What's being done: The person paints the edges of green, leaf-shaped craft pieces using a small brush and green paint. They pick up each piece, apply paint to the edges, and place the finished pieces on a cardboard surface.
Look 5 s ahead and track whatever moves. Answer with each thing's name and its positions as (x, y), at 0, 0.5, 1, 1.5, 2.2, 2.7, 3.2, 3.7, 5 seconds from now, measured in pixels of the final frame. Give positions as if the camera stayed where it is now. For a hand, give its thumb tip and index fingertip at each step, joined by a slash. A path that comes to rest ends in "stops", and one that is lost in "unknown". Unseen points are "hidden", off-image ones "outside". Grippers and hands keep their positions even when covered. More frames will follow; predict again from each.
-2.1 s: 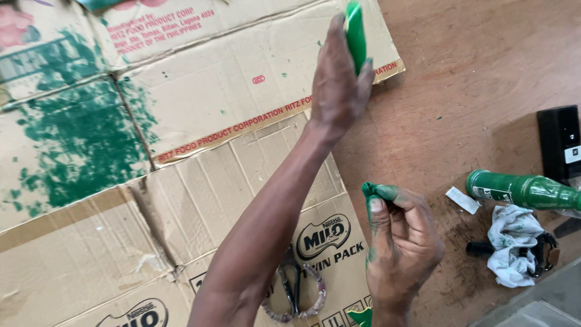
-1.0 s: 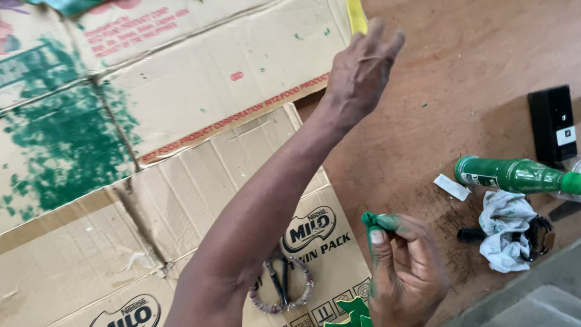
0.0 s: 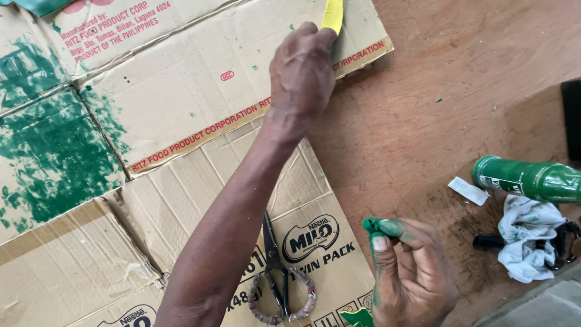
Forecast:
curved green strip with yellow back: (333, 16) (287, 48) (280, 45) (295, 35) (362, 58) stops
small green paint-soaked dauber: (371, 225) (362, 230) (338, 228) (342, 225) (358, 223) (363, 224) (318, 282) outside outside
left hand: (322, 40)/(330, 41) (238, 63)/(245, 50) (263, 79)/(265, 48) (280, 47)/(284, 38) (358, 33)/(349, 40) (346, 68)/(343, 53) (250, 256)/(248, 236) outside outside
right hand: (378, 235)/(386, 223) (368, 236)/(376, 225) (347, 237)/(350, 223) (353, 234)/(357, 221) (368, 230)/(372, 217) (371, 231)/(378, 219) (326, 297)/(335, 281) outside outside

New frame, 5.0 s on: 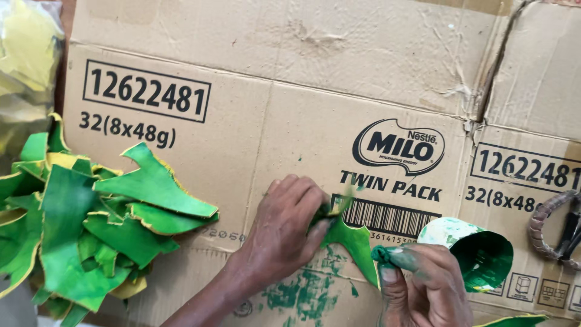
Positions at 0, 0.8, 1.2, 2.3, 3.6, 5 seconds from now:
slender three-pointed green leaf piece: (350, 234) (331, 235) (336, 220) (345, 222) (356, 219) (364, 221)
small green paint-soaked dauber: (382, 255) (386, 248) (378, 243) (376, 242) (492, 253) (526, 216)
left hand: (324, 225)/(321, 205) (307, 224)/(320, 206) (314, 232)/(321, 197) (322, 225)/(335, 202) (331, 221)/(353, 197) (342, 237)/(364, 202)
right hand: (388, 259)/(402, 250) (392, 257)/(405, 253) (388, 252)/(401, 243) (381, 238)/(396, 240) (502, 272)/(527, 261) (534, 226)/(536, 215)

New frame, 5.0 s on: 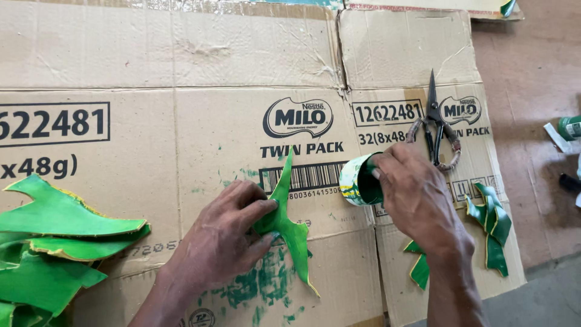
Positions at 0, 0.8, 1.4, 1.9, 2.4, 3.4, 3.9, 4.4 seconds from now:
slender three-pointed green leaf piece: (281, 218) (275, 213) (260, 211) (262, 214) (258, 211) (275, 227) (276, 237) (267, 235)
small green paint-soaked dauber: (373, 168) (337, 206) (267, 185) (287, 122) (258, 223) (296, 241) (301, 186) (278, 205)
left hand: (269, 241)/(276, 202) (248, 237)/(250, 212) (246, 239)/(240, 229) (244, 239)/(239, 229) (239, 241)/(232, 231) (248, 243)/(252, 212) (246, 251)/(248, 213) (243, 250)/(237, 213)
right hand: (379, 172)/(377, 166) (338, 212)/(341, 204) (273, 191)/(269, 180) (290, 131)/(289, 121) (270, 228)/(263, 215) (306, 242)/(297, 238) (307, 197)/(306, 187) (286, 209)/(286, 203)

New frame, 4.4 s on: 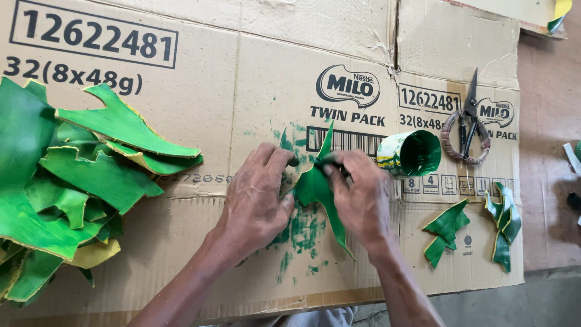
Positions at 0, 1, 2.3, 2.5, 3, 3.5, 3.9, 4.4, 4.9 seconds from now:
slender three-pointed green leaf piece: (315, 185) (321, 188) (322, 223) (324, 206) (310, 196) (323, 204) (328, 193) (325, 184) (322, 181)
small green paint-soaked dauber: (321, 163) (330, 178) (359, 233) (338, 202) (302, 207) (309, 263) (356, 216) (334, 197) (349, 194)
left hand: (289, 198)/(290, 160) (298, 207)/(298, 176) (312, 245)/(303, 197) (309, 227)/(299, 184) (287, 232)/(288, 189) (286, 218)/(306, 183) (311, 211)/(317, 178) (302, 194)/(314, 166) (312, 195)/(308, 162)
right hand: (329, 168)/(330, 162) (334, 182)/(334, 173) (367, 238)/(369, 226) (346, 210)/(349, 198) (314, 215)/(307, 203) (327, 266)/(321, 253) (364, 222)/(368, 211) (345, 206)/(341, 194) (355, 202)/(358, 190)

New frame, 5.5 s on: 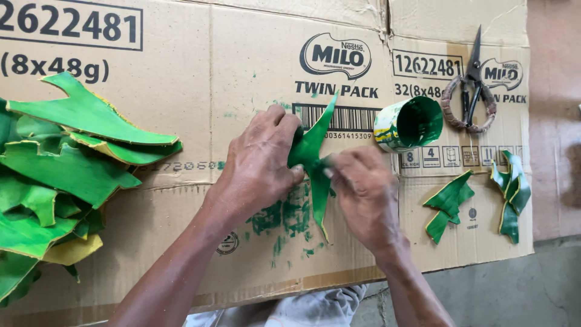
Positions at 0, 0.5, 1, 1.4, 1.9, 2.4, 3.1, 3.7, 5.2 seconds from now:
slender three-pointed green leaf piece: (310, 153) (308, 156) (314, 157) (314, 150) (310, 150) (314, 148) (362, 37) outside outside
small green paint-soaked dauber: (322, 165) (316, 235) (332, 166) (328, 159) (314, 210) (316, 305) (507, 171) outside outside
left hand: (300, 173)/(293, 135) (299, 171)/(292, 134) (301, 176)/(296, 135) (302, 170)/(300, 131) (300, 165)/(298, 127) (300, 168)/(305, 119) (299, 127)/(298, 72) outside outside
right hand: (334, 172)/(332, 161) (333, 242)/(322, 230) (344, 181)/(345, 169) (337, 169)/(337, 156) (330, 214)/(321, 202) (345, 306)/(330, 298) (358, 204)/(350, 194) outside outside

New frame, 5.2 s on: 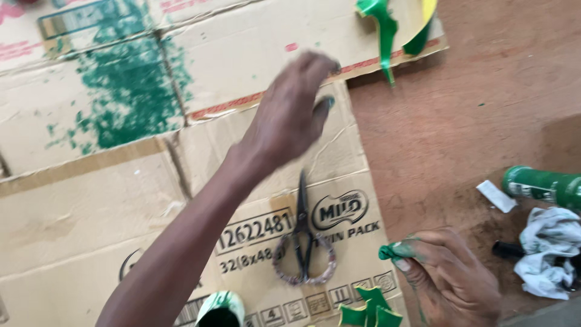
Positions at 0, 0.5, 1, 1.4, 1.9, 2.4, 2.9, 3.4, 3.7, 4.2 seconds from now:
small green paint-soaked dauber: (388, 253) outside outside outside outside outside (228, 311) outside outside outside
left hand: (324, 102)/(332, 61) outside outside outside outside outside outside/(79, 314) outside/(88, 325) outside/(90, 325) outside/(88, 322)
right hand: (402, 260)/(408, 245) (335, 326)/(335, 312) outside outside outside outside (234, 325)/(236, 318) outside outside outside

